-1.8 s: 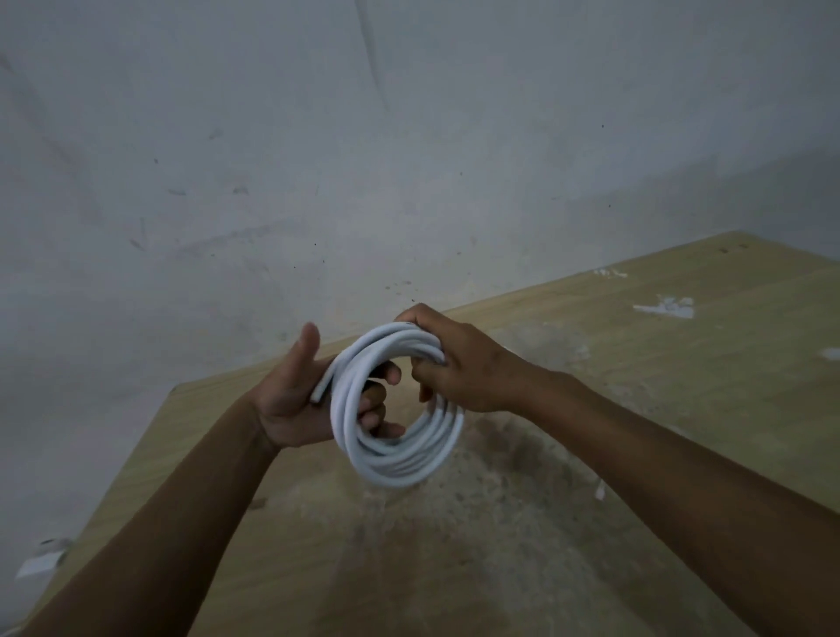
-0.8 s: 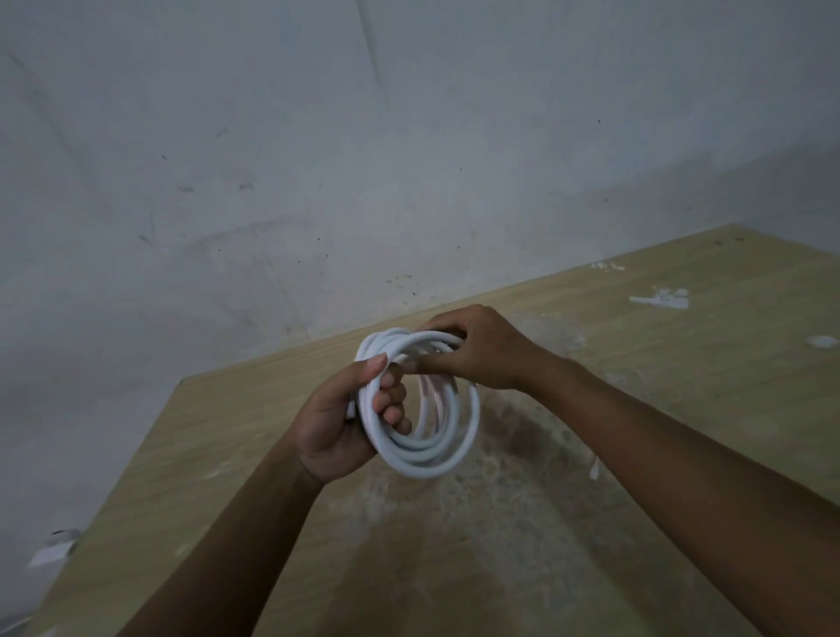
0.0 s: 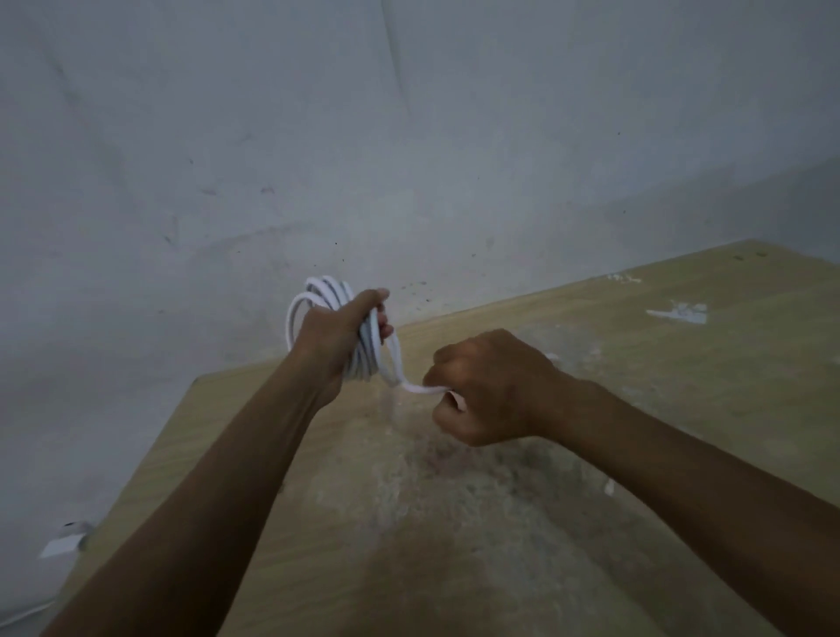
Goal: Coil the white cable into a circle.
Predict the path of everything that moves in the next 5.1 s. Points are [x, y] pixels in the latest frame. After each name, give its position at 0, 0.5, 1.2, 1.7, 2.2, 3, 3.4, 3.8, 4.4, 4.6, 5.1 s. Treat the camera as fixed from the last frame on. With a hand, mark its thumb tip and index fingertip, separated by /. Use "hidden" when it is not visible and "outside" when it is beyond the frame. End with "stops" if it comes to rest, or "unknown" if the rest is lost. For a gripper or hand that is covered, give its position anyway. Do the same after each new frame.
white cable: [344, 326] [417, 390] [399, 401] [405, 404] [411, 415] [427, 418] [428, 413] [357, 363] [391, 369] [401, 369] [422, 379]
left hand: [387, 291]/[387, 307] [435, 352]/[460, 361] [399, 376]/[403, 384] [404, 349]/[415, 377] [401, 376]/[408, 394] [403, 396]/[444, 406] [419, 411]/[403, 410] [335, 351]/[312, 358] [386, 315]/[415, 335] [412, 323]/[431, 328] [458, 370]/[466, 367]
right hand: [441, 397]/[452, 395] [456, 294]/[450, 301] [431, 320]/[427, 316] [405, 397]/[399, 309] [408, 398]/[380, 330] [428, 371]/[427, 365] [418, 373]/[417, 360] [490, 351]/[462, 335] [390, 364]/[384, 362] [411, 321]/[398, 307] [418, 322]/[404, 330]

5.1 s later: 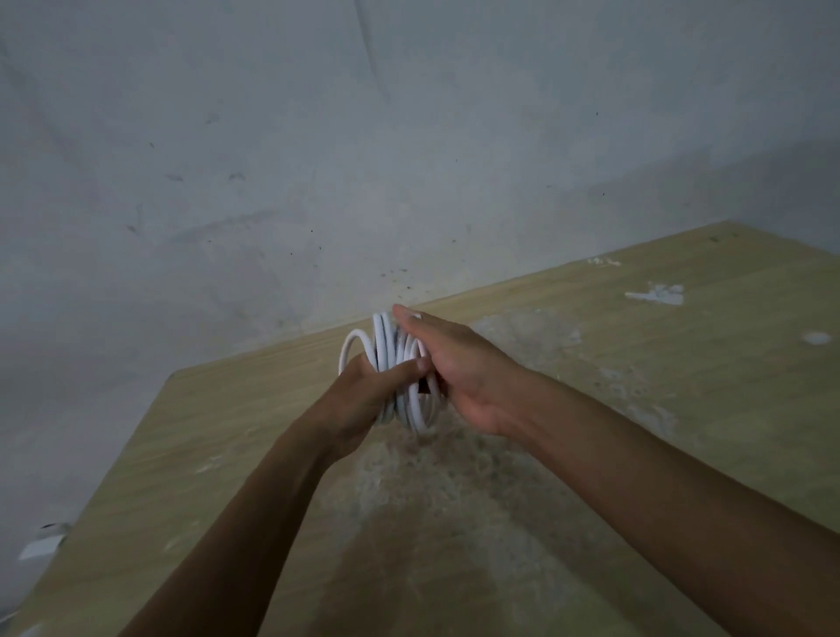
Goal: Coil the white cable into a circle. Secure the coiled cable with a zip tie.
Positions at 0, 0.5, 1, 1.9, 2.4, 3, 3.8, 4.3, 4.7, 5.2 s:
white cable: [396, 368] [447, 446] [460, 435] [460, 425] [464, 414] [462, 412] [489, 410] [495, 392] [493, 392] [490, 400]
white zip tie: [578, 406] [578, 406] [578, 406] [578, 406] [578, 406] [578, 406] [578, 406] [609, 444] [585, 351] [531, 430]
left hand: [433, 358]/[441, 355] [453, 398]/[456, 410] [453, 393]/[452, 396] [445, 389]/[435, 364] [443, 391]/[450, 354] [438, 393]/[436, 366] [465, 386]/[460, 400] [462, 377]/[457, 387] [461, 383]/[461, 388] [471, 387]/[469, 375]
right hand: [391, 310]/[379, 318] [412, 353]/[421, 379] [442, 333]/[463, 375] [450, 341]/[441, 360] [476, 389]/[471, 342] [471, 379]/[480, 371] [492, 376]/[494, 370] [569, 402]/[575, 415] [543, 339]/[545, 346] [488, 395]/[488, 401]

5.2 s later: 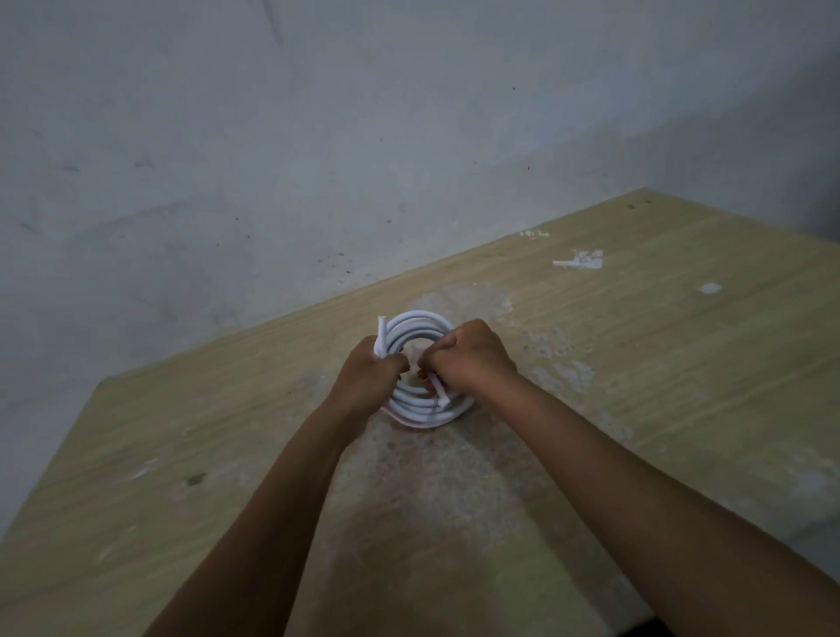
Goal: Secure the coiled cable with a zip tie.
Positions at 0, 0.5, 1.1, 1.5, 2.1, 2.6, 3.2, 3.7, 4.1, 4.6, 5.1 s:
white cable: [423, 369] [420, 369] [415, 362] [412, 359] [421, 363] [419, 370] [418, 371] [418, 368] [425, 368] [440, 372] [439, 380]
white zip tie: [436, 384] [432, 383] [424, 384] [438, 358] [433, 302] [426, 299] [417, 324] [423, 309] [411, 301] [419, 324] [419, 332]
left hand: [404, 359]/[403, 347] [406, 340]/[409, 340] [411, 342]/[401, 348] [411, 339]/[400, 346] [409, 358]/[415, 335] [387, 315]/[409, 325] [385, 316]/[410, 325] [390, 319]/[414, 326] [385, 321]/[416, 324] [397, 316]/[426, 338] [397, 322]/[428, 332]
right hand: [419, 364]/[420, 369] [410, 344]/[409, 355] [431, 363]/[425, 361] [427, 360]/[425, 357] [438, 310]/[435, 282] [424, 311]/[413, 305] [426, 328]/[415, 305] [428, 322]/[426, 291] [423, 310]/[450, 291] [424, 330]/[432, 340] [427, 341]/[427, 337]

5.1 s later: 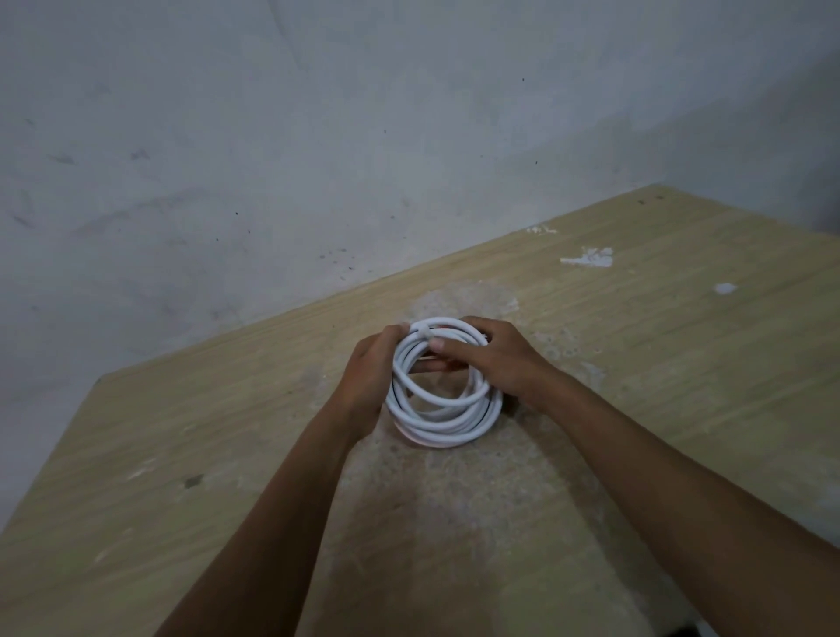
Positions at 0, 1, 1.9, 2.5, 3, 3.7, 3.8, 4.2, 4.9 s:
white zip tie: [425, 335] [431, 321] [438, 322] [436, 320] [433, 316] [441, 318] stops
left hand: [401, 322]/[432, 333] [408, 325]/[423, 313] [432, 319]/[433, 322] [432, 322]/[431, 320] [430, 325]/[433, 321] [438, 325]/[440, 327] stops
right hand: [432, 342]/[432, 337] [431, 329]/[421, 313] [438, 329]/[437, 314] [439, 310]/[439, 319] [443, 303]/[438, 316] [461, 308]/[444, 315] [456, 308]/[439, 316] [457, 302]/[439, 315] [454, 305]/[440, 303]

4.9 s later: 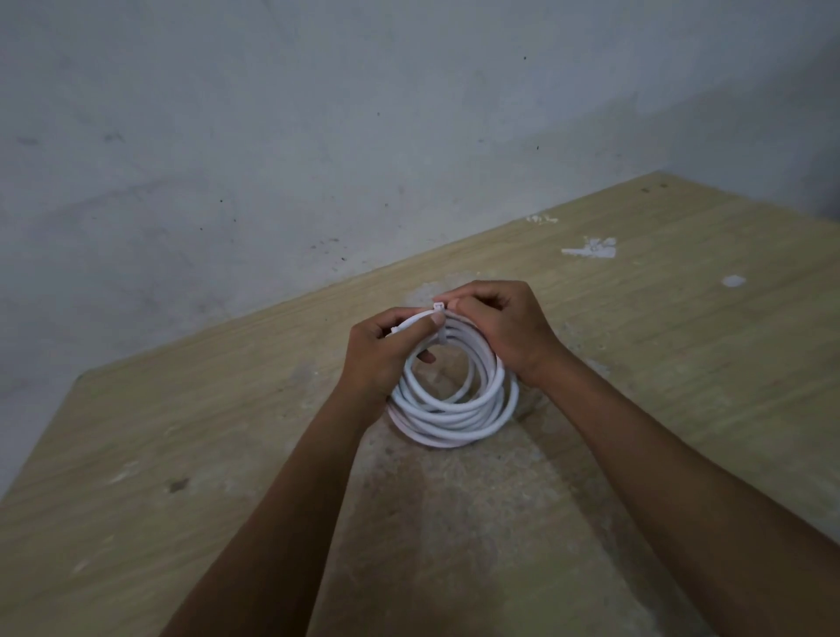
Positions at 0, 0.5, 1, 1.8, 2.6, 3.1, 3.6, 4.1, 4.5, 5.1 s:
left hand: [436, 317]/[440, 319] [432, 317]/[435, 316] [435, 317]/[439, 314] [418, 322]/[429, 316] [437, 318]/[438, 316] [439, 319]/[445, 315] [439, 321]/[443, 316] [438, 322]/[444, 319] [444, 324]/[446, 317] [437, 329]/[439, 317]
right hand: [453, 301]/[438, 298] [442, 306]/[434, 297] [444, 306]/[441, 303] [439, 310]/[435, 309] [446, 306]/[439, 306] [455, 305]/[453, 308] [455, 305]/[447, 312] [454, 306]/[448, 311] [467, 302]/[452, 323] [445, 310]/[439, 317]

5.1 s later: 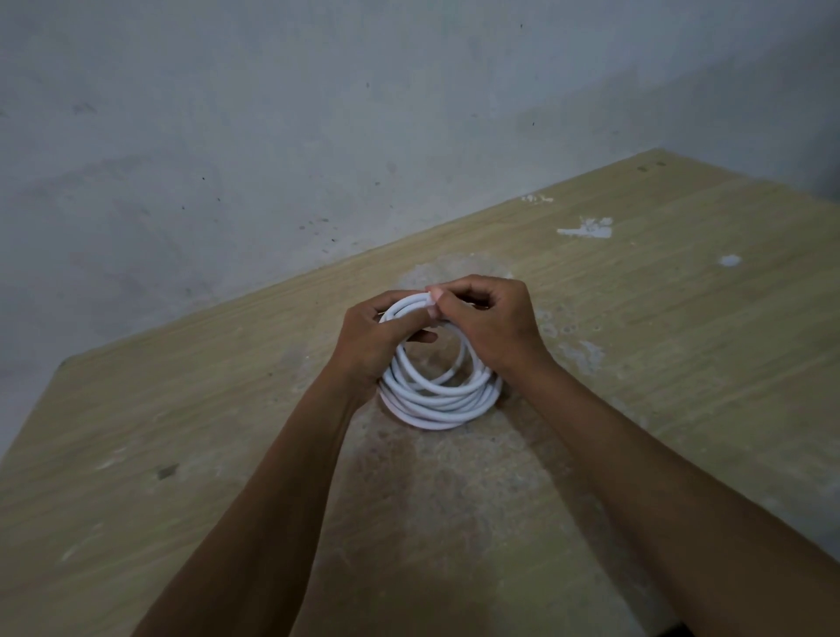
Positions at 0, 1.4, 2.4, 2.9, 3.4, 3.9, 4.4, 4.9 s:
white cable: [438, 364] [426, 352] [426, 335] [426, 337] [423, 342] [421, 333] [404, 326] [406, 332]
white zip tie: [434, 299] [434, 287] [459, 266] [459, 266] [459, 266] [463, 262] [456, 254] [440, 248]
left hand: [431, 310]/[432, 298] [408, 299]/[407, 299] [391, 312]/[395, 300] [398, 297]/[398, 293] [383, 293]/[396, 308] [384, 292]/[384, 301] [365, 304]/[373, 306] [373, 311]/[367, 309]
right hand: [438, 290]/[432, 298] [437, 279]/[431, 287] [443, 292]/[449, 276] [442, 292]/[447, 282] [439, 280]/[426, 299] [447, 278]/[471, 275] [469, 297]/[452, 282] [411, 271]/[415, 284]

